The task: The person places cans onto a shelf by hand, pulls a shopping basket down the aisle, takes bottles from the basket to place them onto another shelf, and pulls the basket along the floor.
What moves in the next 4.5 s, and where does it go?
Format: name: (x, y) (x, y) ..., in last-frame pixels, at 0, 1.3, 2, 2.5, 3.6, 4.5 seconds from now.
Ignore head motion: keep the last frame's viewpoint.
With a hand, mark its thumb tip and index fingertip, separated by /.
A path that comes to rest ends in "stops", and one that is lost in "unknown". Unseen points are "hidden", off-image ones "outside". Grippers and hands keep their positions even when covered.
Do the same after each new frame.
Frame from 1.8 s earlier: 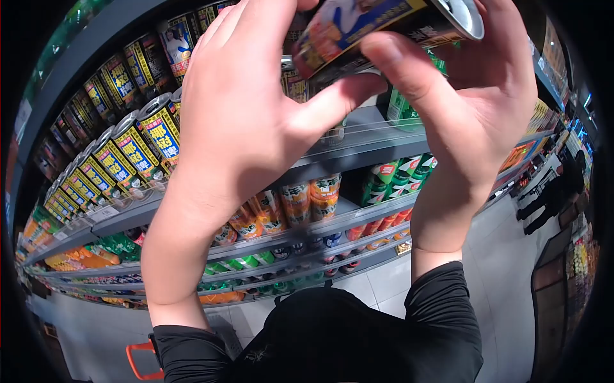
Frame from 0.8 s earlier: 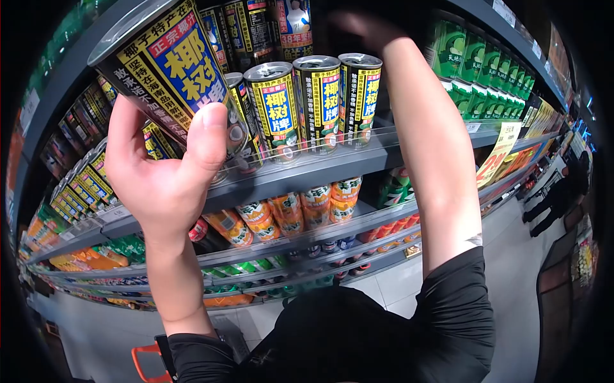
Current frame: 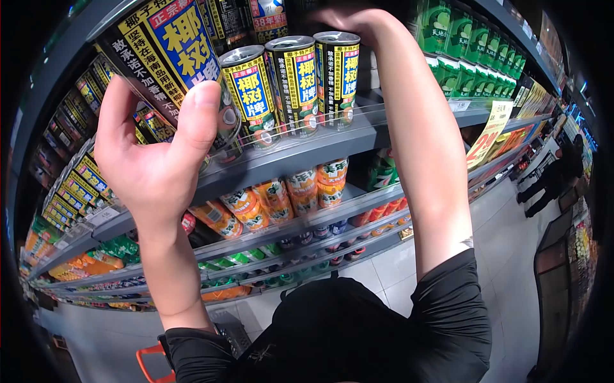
black and yellow coconut drink can: (170, 67) (183, 71) (362, 30) (379, 51) (353, 75) (393, 71)
left hand: (209, 86)/(179, 71) (219, 80)/(188, 65) (366, 72)/(336, 26) (357, 48)/(333, 30) (368, 43)/(339, 44) (297, 352)/(294, 354)
right hand: (298, 15)/(292, 11) (297, 3)/(324, 5) outside (378, 43)/(394, 12) (374, 52)/(377, 37) (336, 274)/(340, 274)

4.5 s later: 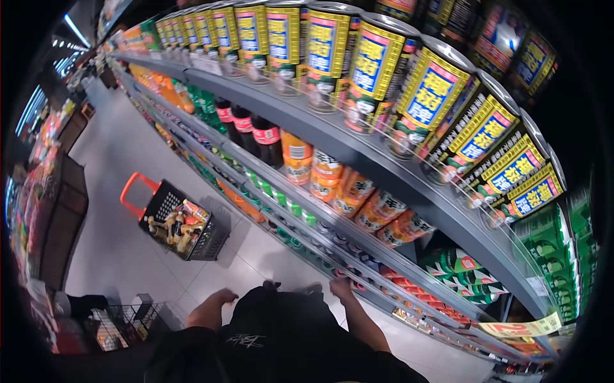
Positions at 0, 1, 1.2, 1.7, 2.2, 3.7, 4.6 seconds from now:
black shopping basket with orange handle: (182, 222) (182, 222) (182, 222) (182, 222) (182, 222) (154, 207) (141, 199)
left hand: (236, 296)/(233, 294) (187, 328)/(191, 329) (192, 346)/(195, 347) (177, 332)/(181, 334) (134, 285)/(138, 287) (106, 258)/(108, 258) (96, 200)/(99, 203)
right hand: (327, 284)/(330, 287) (244, 289)/(247, 291) (243, 292)/(249, 293) (170, 262)/(174, 261) (183, 246)/(188, 249) (128, 189)/(131, 195) (127, 193)/(129, 195)

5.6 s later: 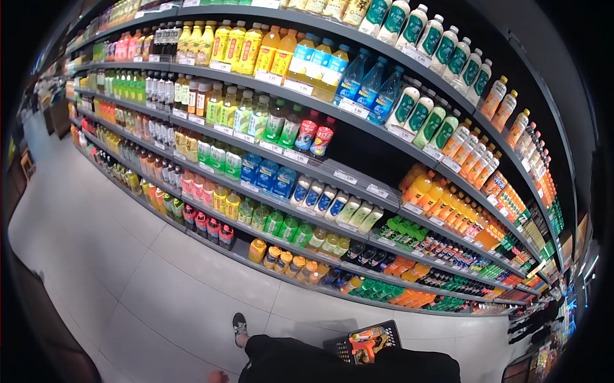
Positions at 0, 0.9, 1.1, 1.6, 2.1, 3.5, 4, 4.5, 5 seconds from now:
black shopping basket with orange handle: (365, 345) (339, 347) (326, 346) (321, 330) (333, 328) stops
yellow juice bottle with dark label: hidden hidden hidden hidden hidden (328, 323) (245, 268) (254, 261) (264, 254)
yellow juice bottle with dark label: hidden hidden hidden hidden hidden (330, 321) (330, 321) (327, 318) (337, 302)
left hand: (219, 368)/(222, 369) (200, 250)/(200, 252) (211, 250)/(211, 252) (210, 252)/(208, 255) (262, 238)/(260, 241) (320, 299)/(324, 293) (280, 283)/(276, 270) (191, 276)/(183, 260) (298, 253)/(295, 242)
right hand: (362, 354)/(366, 352) (345, 316)/(341, 324) (358, 307)/(352, 314) (386, 309)/(379, 313) (313, 302)/(310, 307) (349, 316)/(350, 322) (321, 337)/(321, 345) (331, 326)/(326, 331) (335, 302)/(341, 308)

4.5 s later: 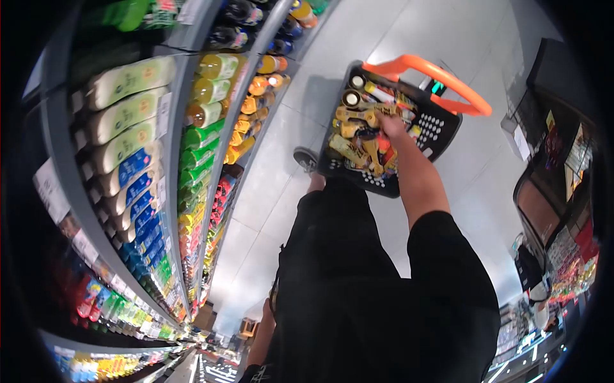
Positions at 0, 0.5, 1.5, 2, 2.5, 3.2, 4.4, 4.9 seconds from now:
yellow juice bottle with dark label: (249, 232) (225, 251) (36, 272) (34, 233) (23, 205) (24, 180) hidden hidden
yellow juice bottle with dark label: (359, 116) (337, 142) hidden hidden hidden hidden hidden hidden
left hand: (284, 299)/(271, 299) (238, 246)/(221, 238) (45, 279)/(28, 256) (39, 240)/(29, 217) (30, 215)/(23, 190) (23, 185)/(17, 168) (243, 190)/(245, 192) (280, 192)/(281, 186)
right hand: (375, 113)/(380, 118) (337, 138)/(353, 125) unknown

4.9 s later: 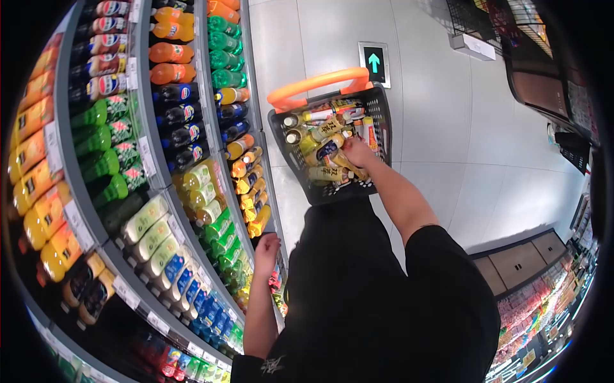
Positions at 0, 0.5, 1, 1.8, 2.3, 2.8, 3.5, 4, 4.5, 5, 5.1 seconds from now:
yellow juice bottle with dark label: (327, 150) (325, 151) (322, 150) (319, 193) (280, 284) (285, 239) (207, 318) (198, 356) (185, 361) (154, 363) (148, 359)
yellow juice bottle with dark label: (351, 167) (351, 167) (351, 167) (351, 167) (344, 161) (350, 168) (246, 276) (200, 361) (163, 367) (116, 343) (111, 337)
left hand: (276, 241)/(276, 237) (296, 245)/(295, 242) (312, 212)/(311, 209) (318, 205)/(311, 193) (294, 281)/(286, 282) (298, 248)/(286, 241) (225, 317)/(209, 303) (208, 359)/(194, 343) (194, 362)/(172, 348) (158, 360)/(144, 364) (152, 356)/(138, 360)
right hand: (345, 151)/(350, 145) (338, 133)/(346, 129) (337, 139)/(343, 139) (343, 175)/(344, 175) (357, 171)/(358, 161) (350, 179)/(358, 172) (240, 281)/(235, 267) (188, 370)/(188, 356) (184, 377)/(158, 367) (133, 352)/(115, 347) (128, 346)/(110, 342)

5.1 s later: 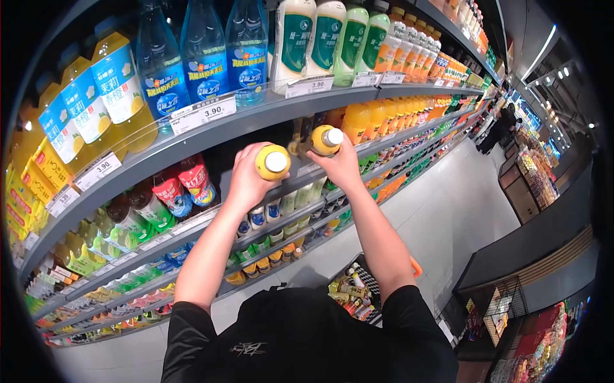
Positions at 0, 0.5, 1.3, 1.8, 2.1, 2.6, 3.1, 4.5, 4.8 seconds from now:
yellow juice bottle with dark label: (271, 165) (290, 142) (297, 141) (308, 140) (315, 137) (322, 135) stops
yellow juice bottle with dark label: (323, 142) (325, 135) (320, 134) (334, 132) (337, 132) (338, 131) stops
left hand: (285, 177)/(272, 149) (304, 158)/(293, 146) (307, 164)/(290, 146) (313, 162)/(299, 139) (318, 161)/(302, 142) (325, 158)/(311, 143) (296, 134)/(286, 128) (305, 162)/(299, 146) (288, 165)/(278, 152)
right hand: (310, 154)/(322, 136) (317, 143)/(332, 125) (312, 152)/(324, 135) (329, 147)/(340, 131) (333, 146)/(344, 132) (333, 149)/(343, 140) (340, 146)/(349, 138) (325, 155)/(336, 148) (342, 221)/(343, 224)

